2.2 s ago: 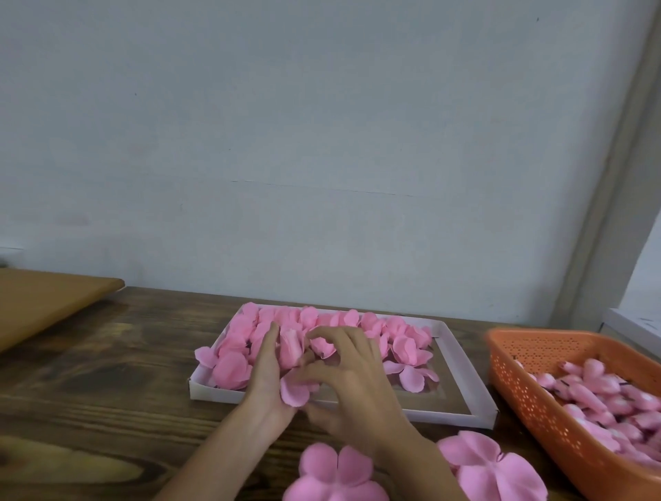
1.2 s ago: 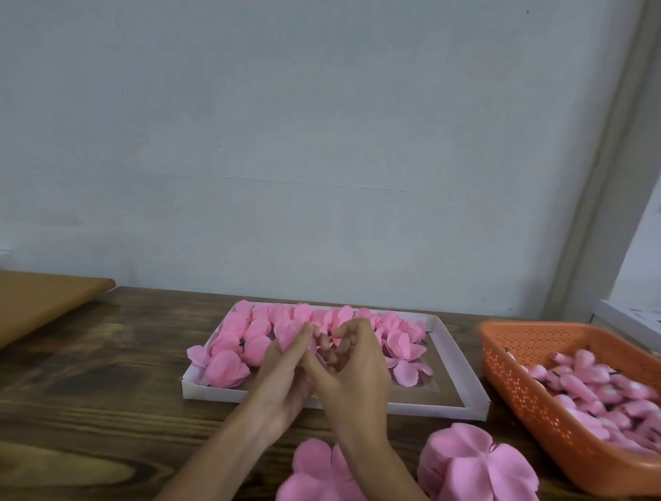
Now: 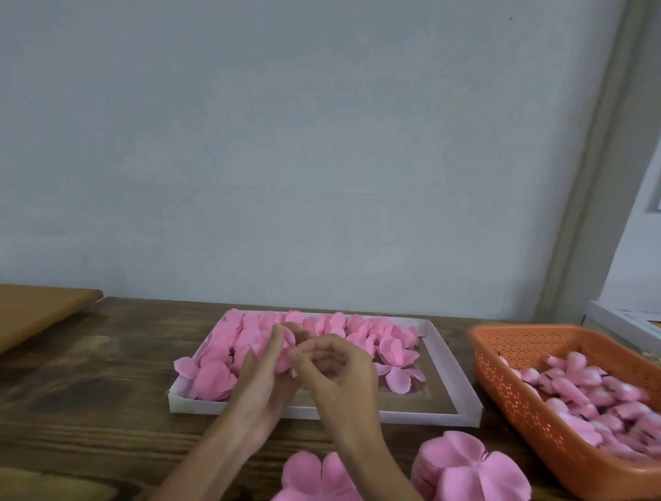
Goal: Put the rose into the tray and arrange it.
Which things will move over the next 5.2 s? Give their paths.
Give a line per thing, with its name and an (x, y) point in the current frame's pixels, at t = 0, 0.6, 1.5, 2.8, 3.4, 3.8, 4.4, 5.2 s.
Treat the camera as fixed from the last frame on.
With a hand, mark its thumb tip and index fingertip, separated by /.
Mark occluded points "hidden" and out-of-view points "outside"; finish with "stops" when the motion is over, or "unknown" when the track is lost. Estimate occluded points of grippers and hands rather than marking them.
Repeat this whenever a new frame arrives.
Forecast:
pink artificial rose: (283, 349) (281, 345) (275, 358) (255, 354) (245, 349) (239, 349) (234, 347) (251, 347)
pink five-lobed petal layer: (317, 482) (317, 482) (317, 482) (317, 482) (315, 465) (306, 463) (276, 440) (294, 381)
left hand: (281, 323)/(297, 347) (289, 319)/(308, 323) (321, 360)/(303, 366) (286, 346)/(267, 375) (276, 340)/(257, 374) (270, 338)/(254, 369) (268, 333)/(252, 365) (287, 323)/(284, 346)
right hand: (291, 353)/(296, 353) (294, 351)/(292, 328) (291, 376)/(279, 348) (291, 456)/(283, 442) (293, 464)/(298, 436) (284, 438)/(278, 418) (296, 407)/(297, 412) (307, 380)/(317, 394)

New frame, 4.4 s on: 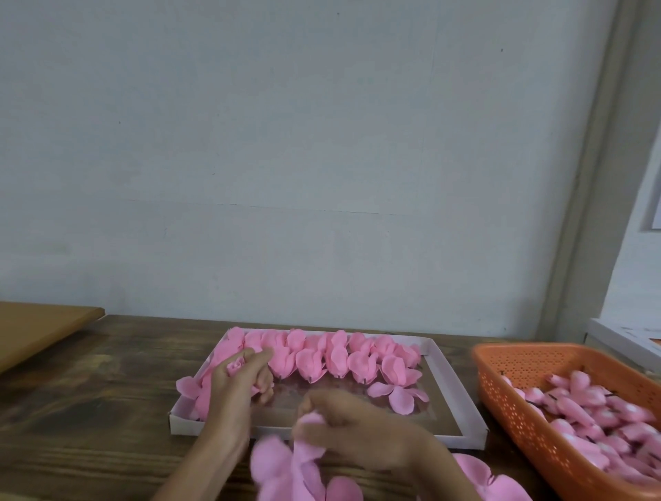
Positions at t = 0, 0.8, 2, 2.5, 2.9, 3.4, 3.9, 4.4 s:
pink artificial rose: (238, 367) (254, 366) (266, 371) (273, 371) (277, 374) (312, 364) stops
pink five-lobed petal layer: (289, 463) (300, 404) (302, 398) (306, 405) (301, 407) (304, 387) (302, 391) (299, 396)
left hand: (271, 353)/(255, 385) (291, 342)/(287, 366) (294, 341)/(303, 347) (298, 341)/(309, 341) (304, 354)/(306, 340) (291, 346)/(300, 350) (293, 356)/(292, 351) (292, 352)/(298, 349)
right hand: (300, 429)/(301, 434) (310, 401)/(321, 415) (302, 395)/(290, 404) (300, 371)/(281, 364) (286, 405)/(269, 377) (305, 375)/(307, 355) (306, 381)/(307, 358) (302, 381)/(305, 356)

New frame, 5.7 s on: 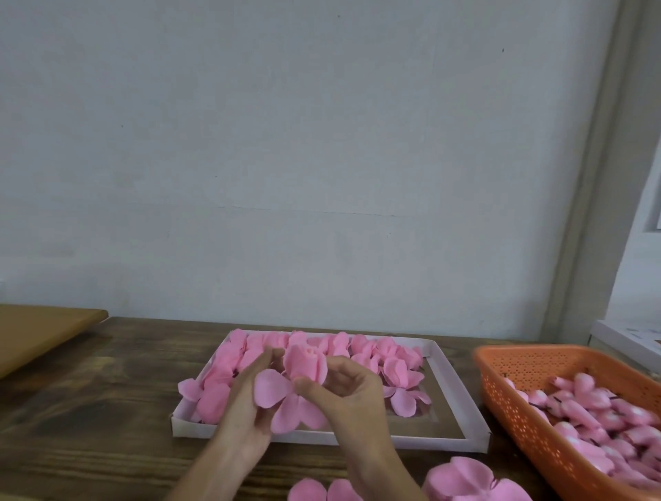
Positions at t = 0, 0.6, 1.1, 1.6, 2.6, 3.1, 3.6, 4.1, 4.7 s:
pink artificial rose: (306, 366) (333, 357) (345, 349) (342, 352) (336, 354) (323, 360) (314, 371) (306, 384) (308, 378)
pink five-lobed petal layer: (290, 398) (315, 385) (320, 379) (316, 382) (311, 375) (301, 379) (296, 388) (293, 397) (296, 399)
left hand: (270, 352)/(288, 357) (308, 367)/(308, 368) (328, 382)/(325, 372) (315, 371)/(324, 381) (307, 366)/(316, 373) (305, 365)/(311, 365) (298, 357)/(302, 353) (301, 359)/(302, 357) (286, 349)/(303, 354)
right hand: (295, 383)/(302, 370) (320, 370)/(325, 367) (330, 361)/(335, 372) (326, 364)/(329, 361) (324, 364)/(325, 354) (314, 377)/(317, 360) (304, 380)/(312, 356) (299, 397)/(302, 367) (300, 392)/(310, 369)

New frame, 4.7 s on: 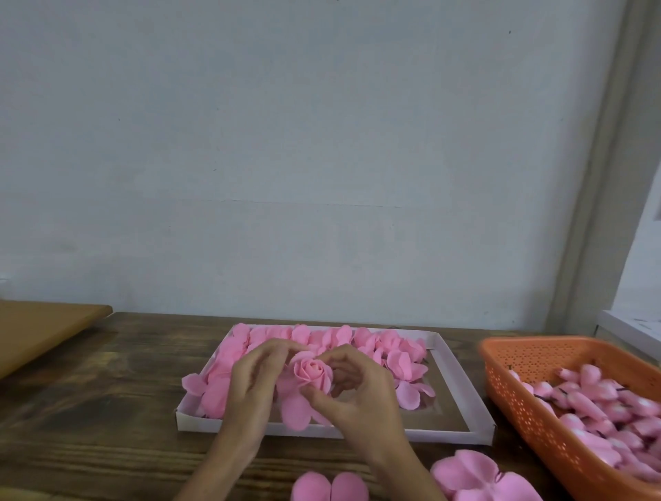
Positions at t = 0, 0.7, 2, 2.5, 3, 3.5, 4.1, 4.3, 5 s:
pink artificial rose: (311, 373) (325, 357) (292, 390) (272, 385) (278, 383) (287, 377) (291, 389) (279, 386) (282, 388)
pink five-lobed petal layer: (299, 395) (315, 378) (295, 404) (280, 407) (282, 398) hidden hidden hidden hidden
left hand: (288, 345)/(305, 350) (295, 367)/(284, 345) (274, 348)/(315, 364) unknown
right hand: (302, 387)/(313, 364) (321, 371)/(328, 349) (286, 405)/(291, 372) (292, 399)/(290, 386) (279, 418)/(274, 419) (288, 401)/(295, 388) (284, 417)/(305, 390) (275, 423)/(300, 382) (286, 410)/(304, 404)

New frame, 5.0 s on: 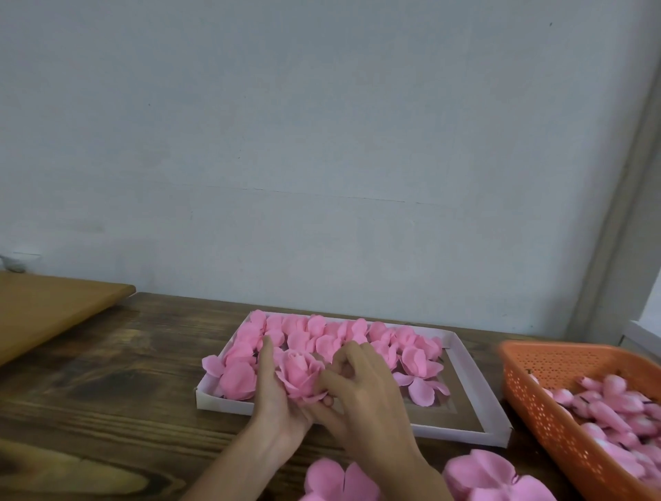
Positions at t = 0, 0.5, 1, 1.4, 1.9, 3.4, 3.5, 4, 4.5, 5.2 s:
pink artificial rose: (299, 375) (296, 377) (301, 376) (301, 383) (306, 390) (286, 372) (288, 374) (307, 379) (313, 384) (317, 392)
left hand: (275, 330)/(318, 361) (268, 332)/(321, 362) (276, 334)/(332, 362) (282, 344)/(315, 374) (284, 337)/(338, 372) (268, 333)/(303, 359) (276, 333)/(306, 362) (311, 341)/(332, 363) (300, 326)/(333, 357) (319, 334)/(344, 361)
right hand: (303, 396)/(321, 392) (302, 405)/(308, 396) (293, 401)/(326, 404) (323, 418)/(308, 414) (299, 432)/(334, 414) (291, 405)/(298, 392) (294, 404)/(302, 381) (307, 401)/(301, 360) (311, 402)/(302, 366) (315, 404)/(308, 380)

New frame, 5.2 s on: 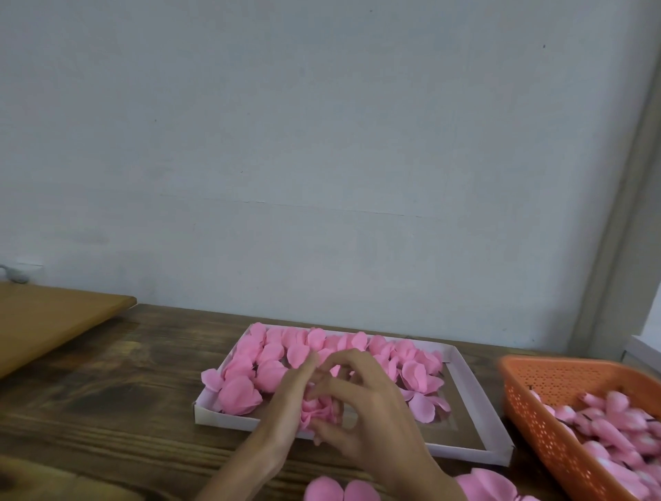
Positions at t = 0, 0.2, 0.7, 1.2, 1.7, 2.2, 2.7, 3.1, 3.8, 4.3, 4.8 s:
pink artificial rose: (317, 408) (303, 396) (299, 386) (315, 372) (291, 365) (301, 365) (296, 369) (292, 366) (296, 375) (300, 377) (302, 373)
left hand: (319, 348)/(344, 376) (303, 341)/(330, 383) (279, 331)/(317, 370) (335, 375)/(338, 347) (328, 372)/(313, 338) (342, 377)/(325, 343) (335, 365)/(315, 350) (338, 370)/(314, 350) (323, 377)/(316, 351) (327, 380)/(322, 361) (328, 361)/(313, 348)
right hand: (314, 420)/(307, 395) (295, 424)/(312, 368) (297, 408)/(306, 392) (315, 388)/(323, 369) (301, 397)/(315, 359) (307, 389)/(326, 365) (295, 400)/(296, 366) (297, 384)/(286, 365) (309, 398)/(298, 369) (306, 400)/(294, 376) (294, 404)/(291, 382)

